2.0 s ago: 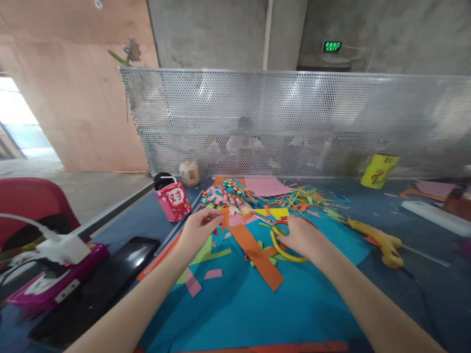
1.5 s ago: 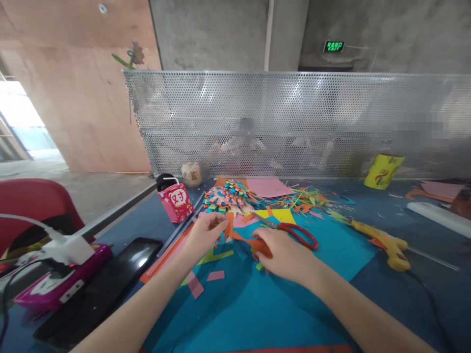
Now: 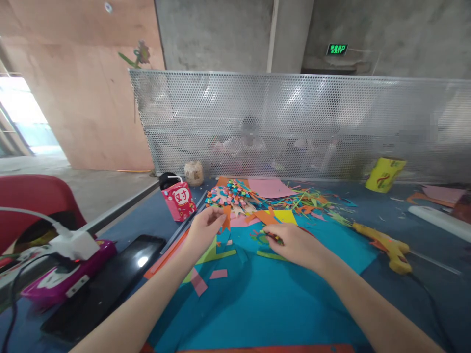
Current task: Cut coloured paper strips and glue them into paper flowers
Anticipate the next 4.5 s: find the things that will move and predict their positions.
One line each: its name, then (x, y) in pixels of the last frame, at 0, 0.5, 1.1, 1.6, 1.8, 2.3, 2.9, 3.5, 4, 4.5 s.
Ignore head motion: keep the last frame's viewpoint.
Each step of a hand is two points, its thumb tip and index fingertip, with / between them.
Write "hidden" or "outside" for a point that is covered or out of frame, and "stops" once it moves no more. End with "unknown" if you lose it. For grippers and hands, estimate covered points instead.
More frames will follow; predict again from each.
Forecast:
green and blue paper flower rosette: (266, 236) (268, 223) (261, 228) (259, 229) (254, 224) (255, 222) (254, 223) (265, 224) (273, 232) (271, 232)
short notched orange paper strip: (226, 218) (239, 230) (251, 252) (249, 252) (245, 245) (250, 247) (249, 248) (243, 232) (240, 223) (232, 220)
left hand: (227, 215)/(226, 216) (240, 224)/(239, 228) (258, 241)/(257, 246) (257, 239)/(255, 245) (253, 233)/(254, 236) (255, 236)/(252, 234) (254, 235)/(252, 235) (246, 230)/(244, 227) (241, 225)/(242, 221) (241, 224)/(241, 220)
right hand: (270, 238)/(263, 242) (272, 216)/(271, 215) (264, 223)/(266, 221) (263, 224)/(264, 218) (263, 226)/(260, 217) (261, 229)/(265, 225) (261, 230)/(259, 221) (273, 219)/(272, 212) (301, 249)/(295, 240) (271, 234)/(279, 228)

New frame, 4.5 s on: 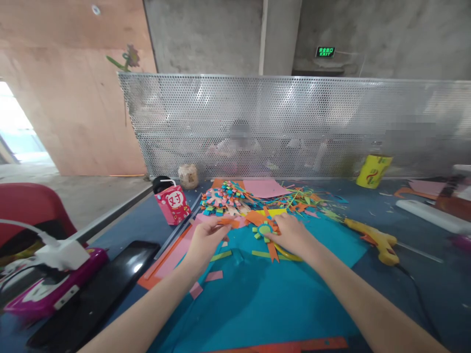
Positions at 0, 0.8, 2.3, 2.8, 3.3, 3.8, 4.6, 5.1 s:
red and yellow scissors: (286, 250) (286, 250) hidden (282, 235) (277, 219) (265, 245) (261, 248) (262, 248)
green and blue paper flower rosette: (265, 231) (246, 245) stops
short notched orange paper strip: (226, 222) (228, 221) (219, 225) (226, 225) (219, 214) (221, 211) (224, 213) (224, 213)
long orange paper strip: (259, 220) (263, 225) (214, 249) stops
left hand: (234, 225)/(234, 221) (232, 223)/(229, 222) (226, 225)/(223, 228) (227, 226)/(227, 231) (223, 218)/(218, 220) (223, 214)/(218, 213) (228, 216)/(222, 217) (225, 216)/(221, 217)
right hand: (265, 233)/(273, 227) (269, 223)/(267, 214) (263, 222)/(259, 217) (297, 243)/(287, 232) (272, 223)/(283, 214) (257, 246)/(266, 249) (254, 249)/(267, 252) (253, 251)/(268, 252)

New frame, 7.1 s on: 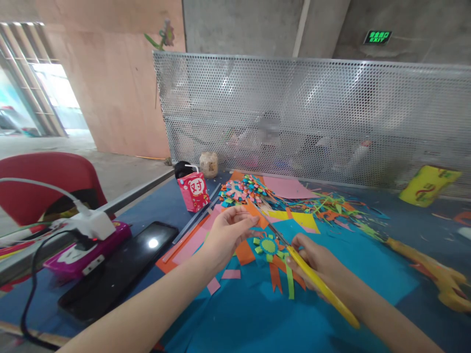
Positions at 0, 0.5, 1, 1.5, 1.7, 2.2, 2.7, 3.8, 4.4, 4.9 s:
red and yellow scissors: (297, 258) (298, 258) (298, 259) (297, 260) (297, 259) (298, 259) (316, 246) (314, 253) stops
yellow hot glue gun: (434, 273) (434, 273) (434, 273) (434, 273) (434, 273) (434, 273) (434, 273) (434, 273) (425, 257) (417, 233)
short notched orange paper strip: (255, 216) (259, 218) (260, 220) (262, 222) (261, 222) (262, 225) (258, 222) (279, 235) (271, 233) (268, 236)
left hand: (259, 216)/(250, 214) (262, 222)/(252, 215) (267, 223)/(254, 217) (267, 224)/(257, 220) (267, 226)/(257, 220) (271, 230)/(259, 221) (261, 226)/(253, 218) (277, 239)/(274, 234) (272, 231)/(264, 233) (270, 233)/(263, 231)
right hand: (279, 254)/(296, 260) (280, 255)/(296, 260) (280, 254)/(295, 261) (280, 255)/(292, 261) (279, 254)/(290, 259) (280, 255)/(293, 259) (309, 237)/(325, 238) (287, 243)/(287, 245) (390, 240)/(419, 259) (395, 231)/(425, 255)

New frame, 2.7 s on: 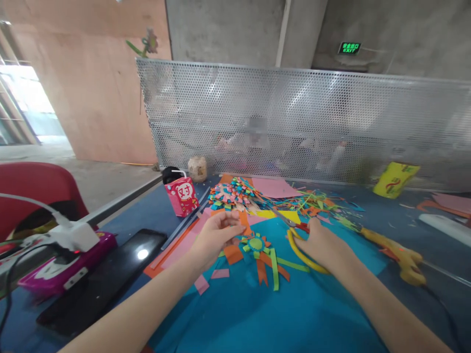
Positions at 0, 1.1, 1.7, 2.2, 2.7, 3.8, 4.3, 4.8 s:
yellow hot glue gun: (397, 254) (397, 254) (388, 242) (379, 223) (294, 207) stops
short notched orange paper strip: (244, 223) (264, 233) (256, 232) (254, 235) (249, 234) stops
left hand: (247, 225)/(239, 219) (262, 237)/(259, 233) (257, 229)/(250, 232) (255, 231)/(250, 231) (252, 227)/(250, 230) stops
right hand: (293, 233)/(308, 233) (271, 240)/(272, 242) (363, 231)/(387, 245) (365, 222)/(388, 241) (289, 218)/(302, 215) (297, 224)/(304, 221) stops

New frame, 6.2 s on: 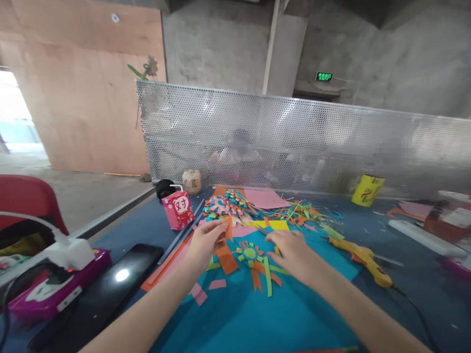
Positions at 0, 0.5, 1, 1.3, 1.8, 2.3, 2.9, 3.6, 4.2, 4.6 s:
green and blue paper flower rosette: (249, 253) (251, 263) (250, 249) (250, 213) (251, 225) (251, 220) (251, 220) (251, 223) stops
short notched orange paper strip: (229, 228) (229, 229) (229, 229) (230, 225) (243, 237) (241, 237) (240, 243) (242, 246) stops
left hand: (231, 224)/(227, 224) (229, 224)/(229, 226) (230, 223)/(230, 224) (229, 220)/(231, 220) (242, 235)/(246, 235) (242, 232)/(242, 231) (246, 234)/(244, 237) (249, 235)/(244, 245) (249, 236)/(246, 241) (243, 236)/(240, 221)
right hand: (270, 249)/(266, 242) (257, 255)/(249, 243) (256, 239)/(249, 231) (263, 214)/(251, 204) (258, 215)/(260, 203) (257, 224)/(261, 225) (258, 222)/(259, 222) (257, 224)/(260, 226) stops

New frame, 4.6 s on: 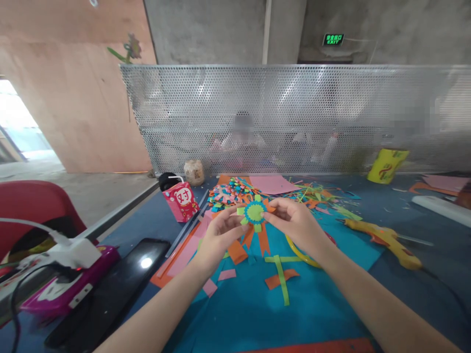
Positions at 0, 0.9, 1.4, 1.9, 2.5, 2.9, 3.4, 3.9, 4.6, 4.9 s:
green and blue paper flower rosette: (255, 213) (255, 211) (260, 207) (254, 210) (258, 206) (256, 208) (257, 208) (256, 209) (258, 206) (260, 205)
short notched orange paper strip: (247, 237) (249, 236) (255, 230) (247, 234) (250, 228) (246, 232) (250, 232) (249, 234) (253, 229) (252, 231)
left hand: (248, 226)/(244, 209) (249, 225)/(242, 209) (240, 216)/(239, 201) (249, 223)/(239, 206) (244, 217)/(236, 203) (246, 220)/(238, 206) (248, 221)/(240, 207) (249, 222)/(239, 206) (249, 221)/(243, 208) (245, 227)/(246, 222)

